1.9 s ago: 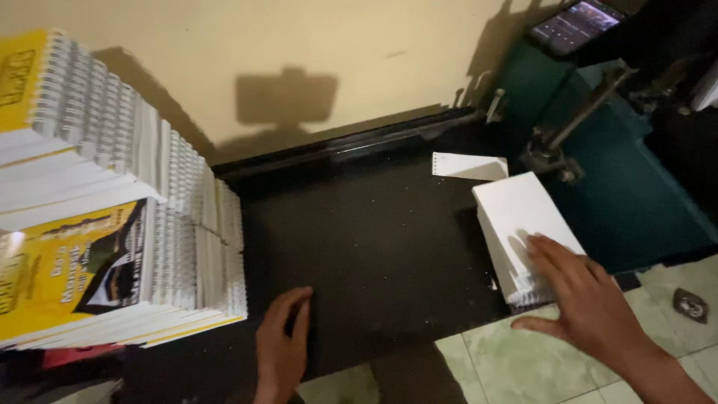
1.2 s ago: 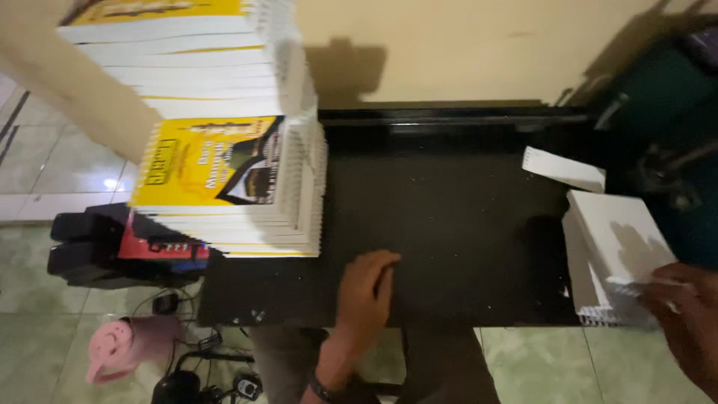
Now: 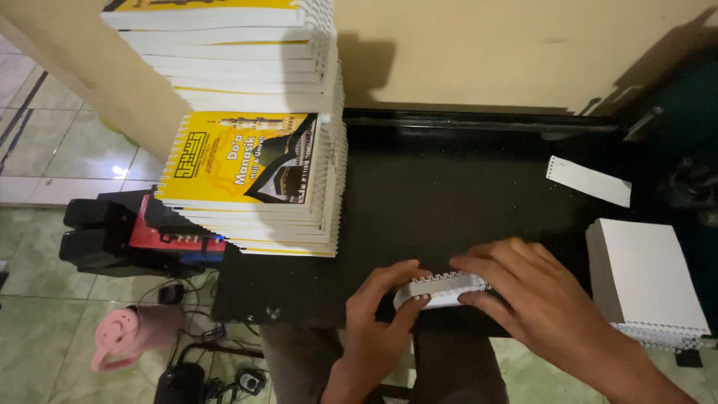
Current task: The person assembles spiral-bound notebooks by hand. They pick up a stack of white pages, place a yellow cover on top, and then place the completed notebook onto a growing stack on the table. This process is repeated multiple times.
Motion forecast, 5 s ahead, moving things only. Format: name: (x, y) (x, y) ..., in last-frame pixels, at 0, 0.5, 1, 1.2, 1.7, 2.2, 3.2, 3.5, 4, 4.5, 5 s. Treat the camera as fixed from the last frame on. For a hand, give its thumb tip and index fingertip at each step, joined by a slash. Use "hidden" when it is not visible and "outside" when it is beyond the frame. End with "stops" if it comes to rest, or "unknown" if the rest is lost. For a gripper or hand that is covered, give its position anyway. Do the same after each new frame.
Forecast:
spiral notebook with white back and yellow cover: (440, 292) (452, 254) (444, 253) (446, 254) (446, 250) (450, 207) (454, 168) stops
left hand: (426, 301)/(419, 272) (418, 280)/(415, 253) (426, 289)/(407, 253) (421, 250)/(405, 223) (427, 279)/(401, 243) (438, 254)/(422, 205) (451, 208)/(426, 165) (450, 208)/(428, 166) (453, 210)/(429, 171) stops
right hand: (467, 306)/(455, 272) (466, 214)/(462, 199) (467, 277)/(494, 241) (477, 254)/(501, 223) (478, 296)/(509, 254) (464, 261)/(480, 219) (464, 212)/(483, 178) stops

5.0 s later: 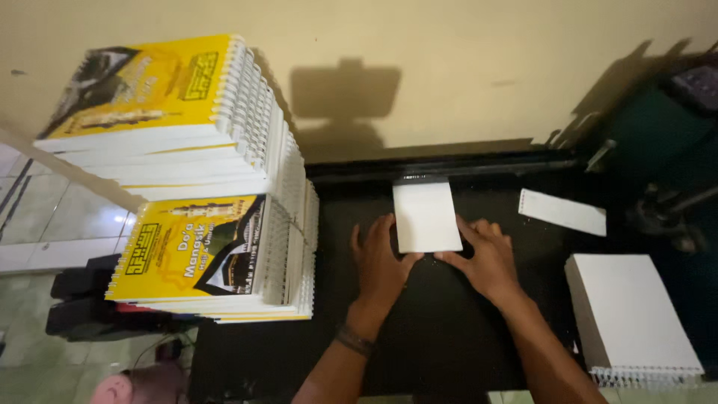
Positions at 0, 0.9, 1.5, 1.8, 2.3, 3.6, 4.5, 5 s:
spiral notebook with white back and yellow cover: (426, 214) (424, 228) (422, 260) (425, 265) (433, 258) (432, 234) (452, 209) (451, 210)
left hand: (422, 259)/(393, 222) (406, 244)/(379, 220) (401, 253)/(390, 232) (400, 260)/(398, 247) (408, 266)/(404, 254) (401, 261)/(392, 232) (454, 254)/(423, 209) (455, 256)/(422, 210)
right hand: (441, 261)/(455, 222) (451, 246)/(460, 236) (454, 245)/(462, 213) (460, 252)/(459, 237) (463, 258)/(460, 243) (451, 252)/(452, 232) (479, 224)/(494, 201) (479, 222)/(487, 204)

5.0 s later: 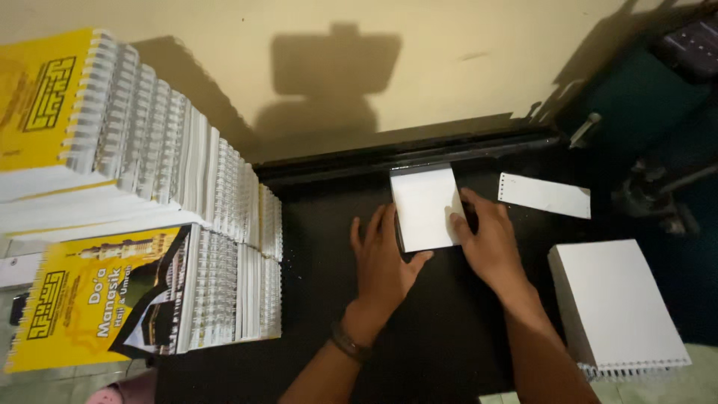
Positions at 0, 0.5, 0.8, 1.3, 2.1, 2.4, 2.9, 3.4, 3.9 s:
spiral notebook with white back and yellow cover: (426, 208) (425, 232) (430, 264) (430, 235) (418, 222) (416, 220) (407, 213) (413, 230) (418, 225)
left hand: (433, 259)/(395, 211) (394, 240)/(387, 224) (416, 267)/(401, 243) (414, 261)/(387, 220) (416, 267)/(409, 245) (414, 265)/(407, 244) (381, 245)/(372, 212) (393, 250)/(372, 217) (392, 241)/(379, 227)
right hand: (458, 219)/(466, 197) (449, 220)/(461, 202) (465, 244)/(467, 215) (444, 258)/(438, 238) (446, 235)/(472, 189) (427, 251)/(467, 188) (502, 208)/(507, 188) (447, 244)/(444, 218) (436, 233)/(446, 212)

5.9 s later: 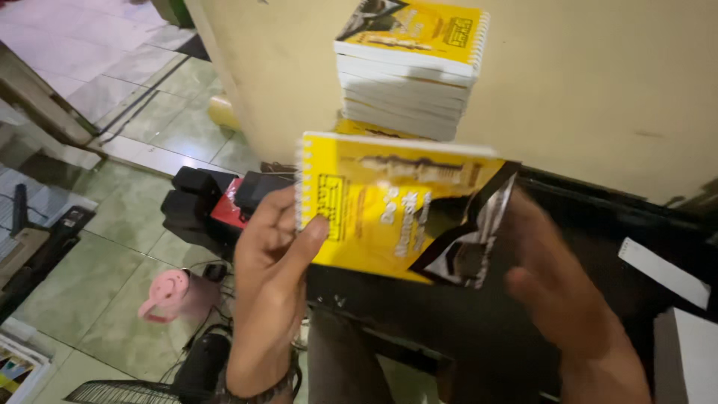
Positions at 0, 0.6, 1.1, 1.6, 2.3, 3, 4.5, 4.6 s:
spiral notebook with white back and yellow cover: (404, 210) (387, 148) (376, 158) (373, 155) stops
white spiral notebook: (698, 357) (698, 357) (698, 357) (698, 357) (698, 357) outside (531, 334) (533, 337)
left hand: (323, 228)/(319, 196) (338, 137)/(325, 132) (323, 183)/(314, 155) (321, 182)/(307, 161) (459, 321)/(465, 301) (473, 326)/(485, 313) (510, 335)/(508, 321) (509, 336)/(509, 323)
right hand: (509, 274)/(508, 200) (440, 185)/(442, 160) (409, 206)/(432, 161) (412, 204)/(420, 172) (665, 372)/(668, 354) outside (553, 355)/(546, 327) (553, 357)/(550, 331)

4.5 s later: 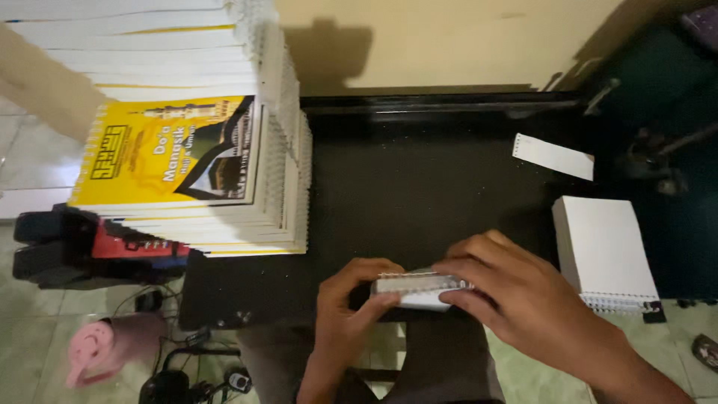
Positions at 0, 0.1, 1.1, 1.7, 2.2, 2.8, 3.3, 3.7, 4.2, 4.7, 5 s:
white spiral notebook: (421, 288) (421, 292) (436, 227) (426, 219) (434, 197) (463, 138) (479, 138) (493, 134) (494, 130) (494, 123) (497, 120)
left hand: (399, 298)/(396, 282) (399, 299)/(399, 283) (402, 263)/(387, 236) (409, 270)/(379, 235) (411, 251)/(396, 208) (429, 197)/(407, 153) (438, 194)/(418, 149) (446, 198)/(423, 154) (447, 198)/(417, 150) (439, 197)/(418, 166) (438, 191)/(415, 161)
right hand: (445, 302)/(435, 274) (445, 304)/(437, 277) (456, 182)/(456, 173) (449, 255)/(462, 228) (436, 254)/(455, 209) (440, 202)/(461, 167) (452, 199)/(475, 165) (459, 199)/(487, 166) (469, 199)/(491, 164) (502, 195)/(510, 162) (500, 193)/(511, 157)

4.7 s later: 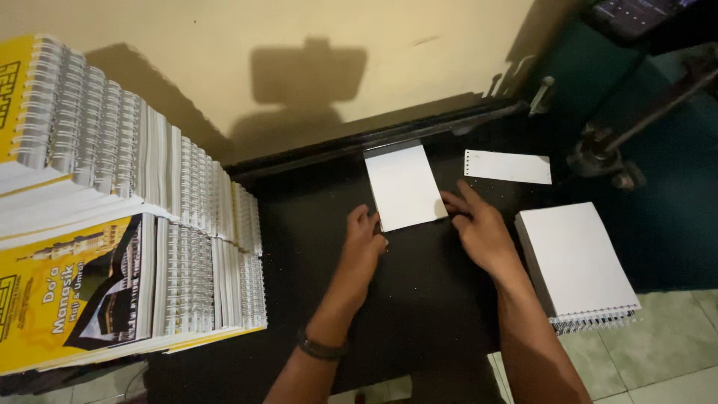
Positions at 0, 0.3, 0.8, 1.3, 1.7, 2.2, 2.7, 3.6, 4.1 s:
left hand: (391, 246)/(369, 212) (387, 243)/(363, 209) (394, 243)/(374, 207) (404, 242)/(364, 197) (407, 237)/(370, 196) stops
right hand: (459, 226)/(461, 188) (455, 227)/(460, 185) (457, 224)/(458, 186) (424, 242)/(441, 200) (429, 235)/(444, 197) (433, 231)/(445, 193) stops

